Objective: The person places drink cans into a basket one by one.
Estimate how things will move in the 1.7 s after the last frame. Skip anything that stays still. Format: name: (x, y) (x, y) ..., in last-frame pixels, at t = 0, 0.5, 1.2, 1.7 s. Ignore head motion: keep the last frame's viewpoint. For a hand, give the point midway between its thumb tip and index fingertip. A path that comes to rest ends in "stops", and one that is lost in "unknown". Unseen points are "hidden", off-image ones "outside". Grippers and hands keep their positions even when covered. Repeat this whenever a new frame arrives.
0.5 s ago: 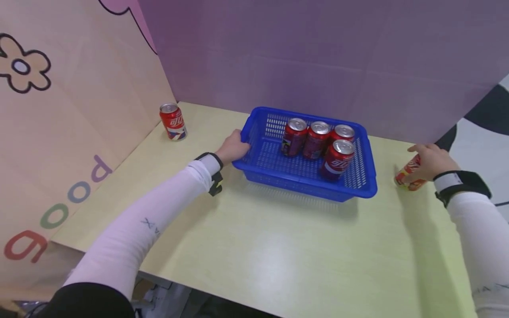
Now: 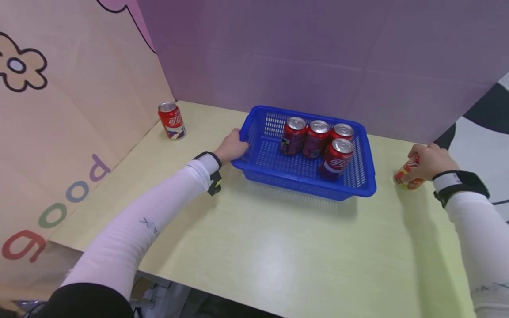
red cola can with yellow graphic: (413, 171) (412, 172) (420, 148) (397, 107)
right hand: (407, 169) (407, 169) (417, 145) (394, 107)

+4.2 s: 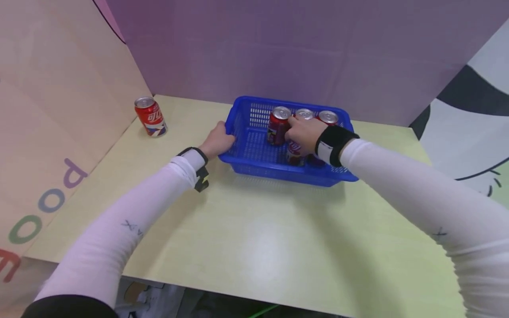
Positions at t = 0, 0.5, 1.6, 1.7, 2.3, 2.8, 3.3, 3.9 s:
left hand: (233, 133) (233, 133) (232, 133) (233, 133) (233, 133) (233, 134) (220, 115) (172, 82)
right hand: (296, 148) (295, 140) (350, 152) stops

